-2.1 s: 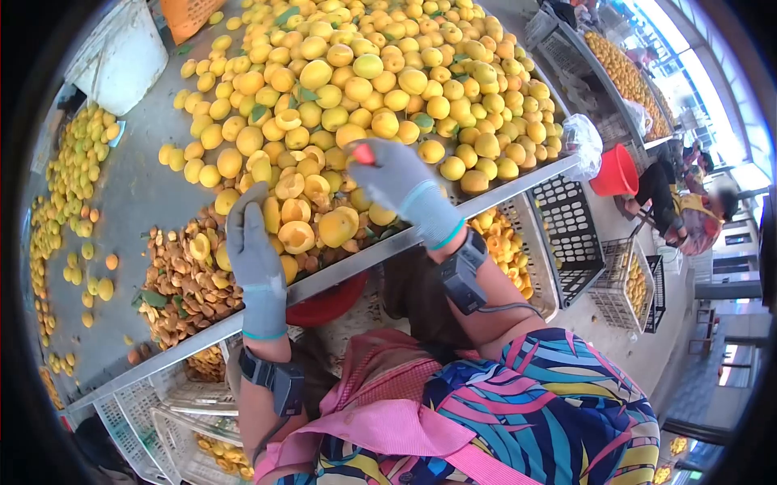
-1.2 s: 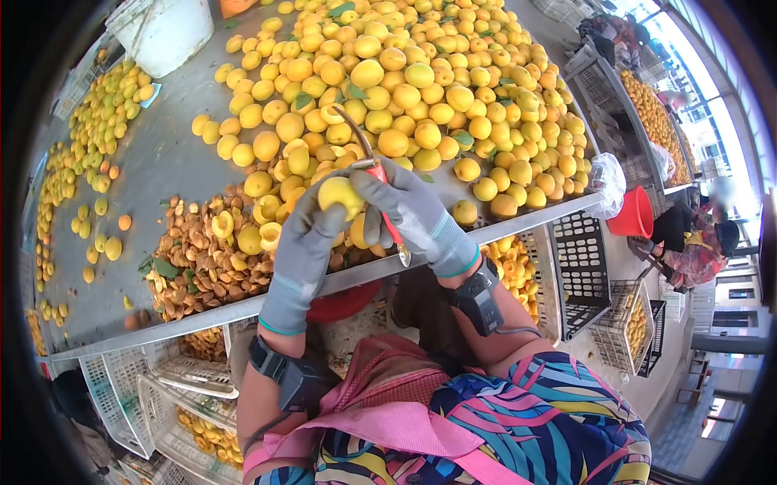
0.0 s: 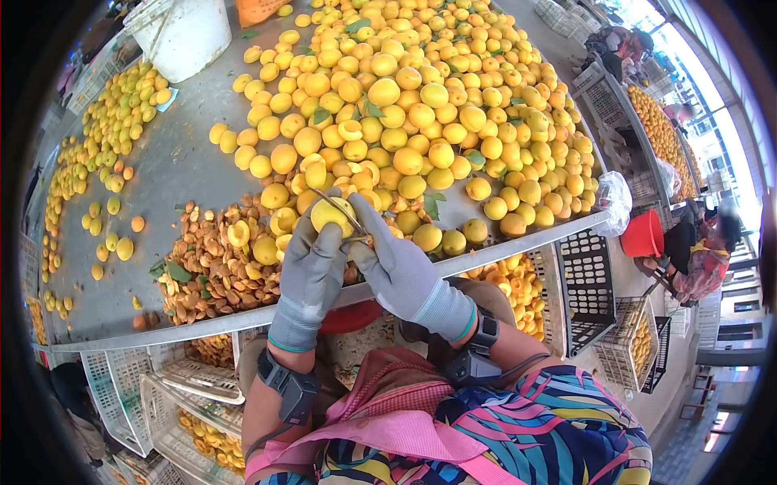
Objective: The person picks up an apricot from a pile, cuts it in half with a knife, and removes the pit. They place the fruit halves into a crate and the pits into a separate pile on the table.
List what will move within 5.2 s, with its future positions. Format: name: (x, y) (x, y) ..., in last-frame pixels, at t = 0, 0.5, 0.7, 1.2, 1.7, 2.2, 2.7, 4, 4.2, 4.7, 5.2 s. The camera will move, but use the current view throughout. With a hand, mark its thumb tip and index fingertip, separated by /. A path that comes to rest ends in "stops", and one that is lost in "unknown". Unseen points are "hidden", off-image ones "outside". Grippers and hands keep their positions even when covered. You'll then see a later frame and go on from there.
yellow apricot: (333, 216) (332, 218) (328, 225) (321, 223) (326, 222) (323, 222) (319, 220) (319, 260) (332, 276) (339, 259) (330, 252)
curved knife with red handle: (361, 230) (364, 232) (359, 236) (358, 238) (359, 234) (355, 235) (354, 237) (348, 274) (358, 287) (370, 270) (360, 265)
left hand: (328, 226)/(335, 196) (327, 225)/(338, 203) (336, 230)/(334, 203) (333, 233)/(325, 201) (335, 230)/(330, 200) (334, 229)/(326, 202) (332, 231)/(319, 205) (348, 263)/(342, 246) (359, 282)/(357, 264) (365, 271)/(355, 246) (347, 266)/(330, 227)
right hand: (356, 252)/(366, 194) (360, 251)/(361, 192) (354, 254)/(353, 199) (353, 257)/(350, 201) (354, 254)/(354, 199) (347, 254)/(350, 195) (345, 255)/(347, 194) (330, 296)/(302, 237) (348, 307)/(313, 259) (351, 290)/(320, 233) (352, 281)/(342, 208)

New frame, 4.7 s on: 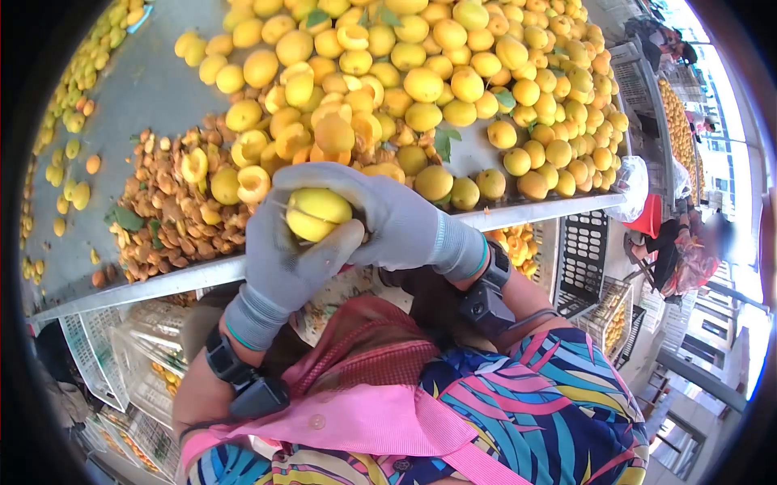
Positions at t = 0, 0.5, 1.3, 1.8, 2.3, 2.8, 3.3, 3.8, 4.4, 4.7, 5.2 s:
yellow apricot: (318, 213) (305, 208) (288, 188) (296, 167) (299, 159) (320, 160) (315, 174) (302, 236) (300, 247) (318, 221) (306, 205)
curved knife with red handle: (362, 234) (349, 228) (329, 215) (339, 195) (341, 184) (361, 184) (363, 206) (348, 270) (345, 277) (358, 245) (345, 225)
left hand: (353, 234)/(343, 195) (330, 235)/(309, 167) (292, 204)/(291, 153) (297, 184)/(298, 147) (313, 178)/(299, 136) (336, 173)/(314, 133) (348, 184)/(323, 158) (340, 247)/(327, 210) (339, 277)/(329, 234) (336, 244)/(330, 200) (338, 232)/(312, 184)
right hand: (332, 257)/(292, 176) (334, 247)/(329, 141) (312, 237)/(314, 138) (321, 219)/(328, 130) (326, 208)/(330, 122) (340, 204)/(344, 113) (329, 224)/(326, 124) (314, 288)/(274, 204) (318, 296)/(266, 223) (324, 276)/(310, 164) (320, 254)/(307, 147)

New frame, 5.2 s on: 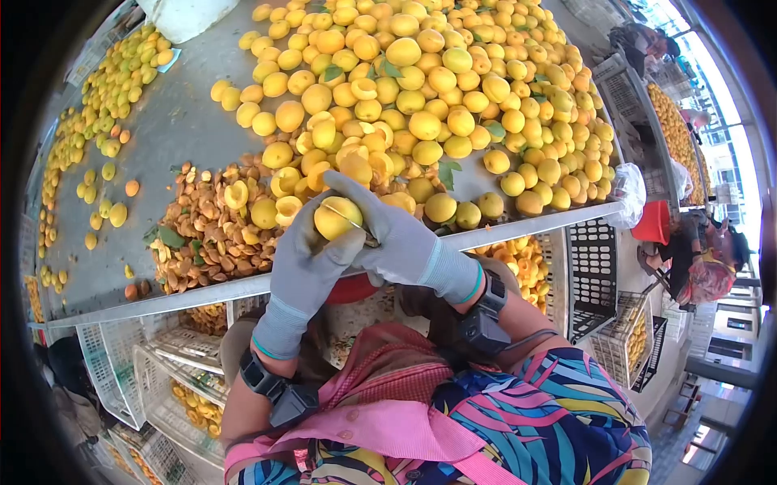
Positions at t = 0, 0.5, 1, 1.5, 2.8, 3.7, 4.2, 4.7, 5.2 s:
yellow apricot: (338, 218) (338, 221) (335, 221) (337, 215) (337, 254) (364, 224) (378, 221) (360, 213) (346, 220)
curved knife with red handle: (368, 235) (371, 237) (369, 233) (368, 233) (368, 276) (395, 244) (489, 189) (523, 145) (509, 142)
left hand: (363, 236)/(341, 204) (353, 233)/(342, 195) (350, 238)/(336, 195) (348, 229)/(330, 190) (362, 264)/(350, 231) (374, 244)/(361, 204) (373, 223)/(383, 195) (329, 200)/(365, 178) (312, 201)/(360, 188)
right hand: (348, 258)/(336, 176) (351, 264)/(344, 180) (342, 260)/(340, 183) (343, 249)/(338, 178) (351, 291)/(319, 227) (391, 270)/(381, 196) (474, 185)/(446, 177) (502, 123)/(469, 104) (481, 109)/(438, 84)

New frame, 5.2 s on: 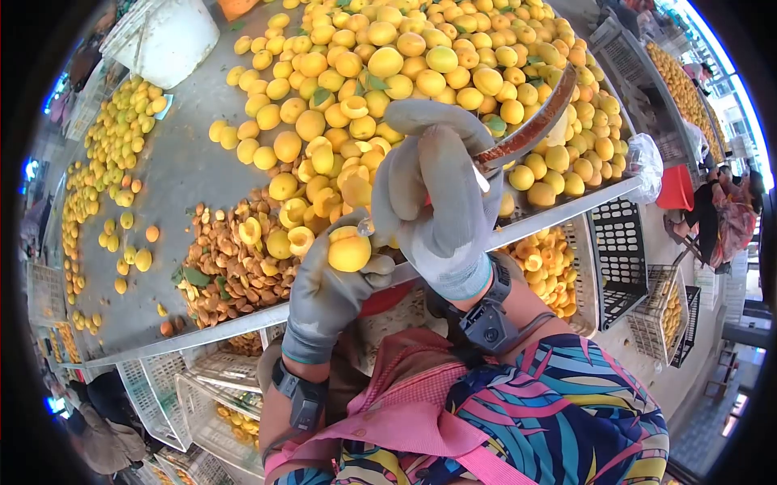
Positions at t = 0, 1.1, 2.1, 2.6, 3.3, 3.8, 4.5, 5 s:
yellow apricot: (348, 249) (372, 269) (385, 248) (380, 243) (371, 246) (374, 242) (378, 236) (368, 240)
curved knife with red handle: (477, 164) (427, 150) (440, 139) (403, 134) (399, 150) (392, 184) (410, 133) (402, 163)
left hand: (312, 237)/(358, 215) (346, 252)/(385, 244) (370, 212)/(402, 233) (367, 215)/(391, 222) (386, 237)/(377, 222) (395, 237)/(381, 215) (375, 218)/(377, 210) (387, 224)/(371, 208)
right hand: (438, 136)/(393, 115) (391, 152)/(355, 154) (417, 126)/(396, 133) (379, 130)/(368, 134) (370, 148)/(365, 166) (358, 182)/(362, 184) (384, 129)/(385, 165) (366, 156)/(364, 167)

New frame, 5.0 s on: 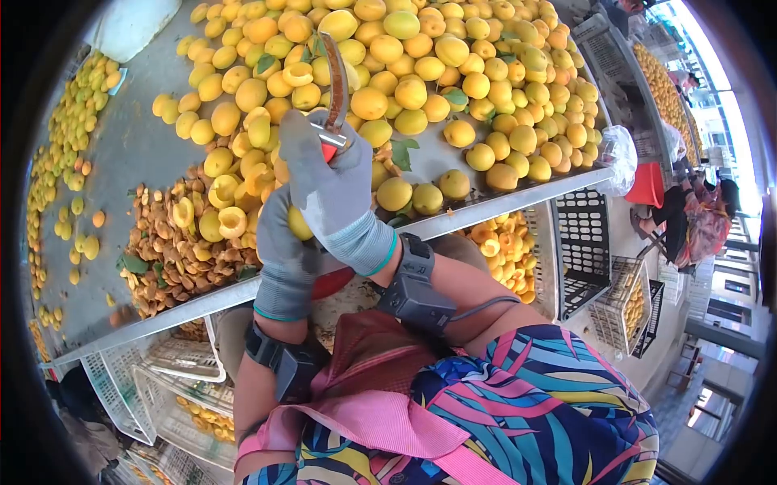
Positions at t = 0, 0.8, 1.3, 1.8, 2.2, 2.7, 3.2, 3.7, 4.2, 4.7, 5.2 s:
yellow apricot: (301, 222) (321, 216) (320, 219) (318, 228) (316, 236) (308, 214) (308, 209) (308, 203) (260, 208) (257, 245) (259, 236)
curved knife with red handle: (329, 133) (401, 100) (327, 102) (313, 152) (355, 153) (350, 106) (315, 176) (437, 114) (300, 174) (283, 207) (298, 198)
left hand: (322, 205)/(306, 186) (331, 216)/(314, 173) (312, 203)/(311, 180) (318, 203)/(319, 192) (336, 229)/(322, 190) (311, 189)/(324, 186) (315, 188)/(325, 179) (319, 207)/(303, 176) (296, 227)/(254, 171) (293, 248)/(248, 202) (282, 237)/(258, 202)
right hand: (285, 125)/(285, 139) (377, 85)/(351, 124) (302, 92)/(293, 139) (266, 157)/(272, 159) (305, 154)/(308, 162) (317, 103)/(308, 126) (270, 175)/(285, 183) (378, 110)/(375, 112) (267, 192)/(269, 202) (251, 217)/(257, 252) (277, 201)/(269, 238)

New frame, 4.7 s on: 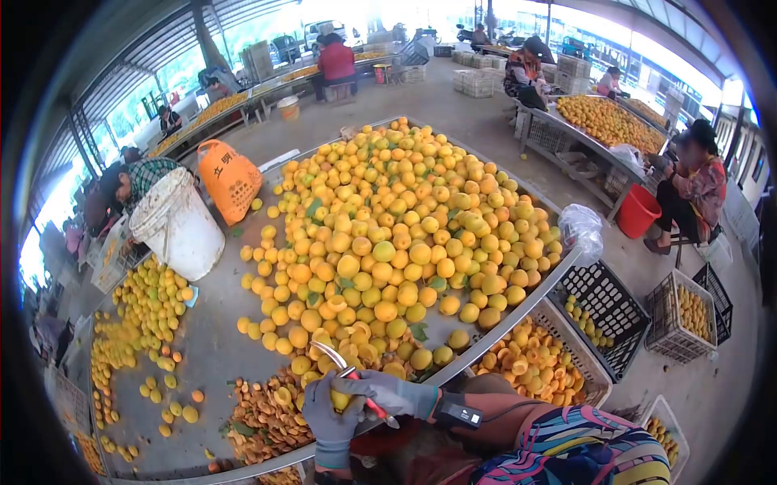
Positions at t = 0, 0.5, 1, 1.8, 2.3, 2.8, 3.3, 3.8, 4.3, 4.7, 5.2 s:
yellow apricot: (341, 395) (342, 390) (364, 397) (389, 446) (370, 447) (389, 447) (392, 448) (394, 449) (394, 448) (387, 454) (401, 459)
curved knife with red handle: (351, 375) (358, 370) (384, 374) (411, 423) (410, 449) (415, 449) (420, 446) (422, 447) (424, 448) (421, 454) (433, 464)
left hand: (361, 396)/(332, 377) (353, 386)/(338, 375) (377, 390)/(365, 378) (401, 457)/(386, 422) (366, 458)/(365, 431) (393, 456)/(373, 426) (392, 463)/(382, 424) (390, 457)/(389, 428) (415, 451)/(387, 429) (410, 452)/(385, 439) (423, 454)/(405, 446)
right hand: (337, 380)/(342, 399) (347, 373)/(347, 393) (376, 377)/(374, 398) (406, 441)/(394, 426) (417, 465)/(399, 423) (421, 464)/(400, 421) (424, 460)/(403, 417) (424, 459)/(404, 419) (423, 461)/(399, 420) (422, 466)/(397, 425) (421, 479)/(389, 438)

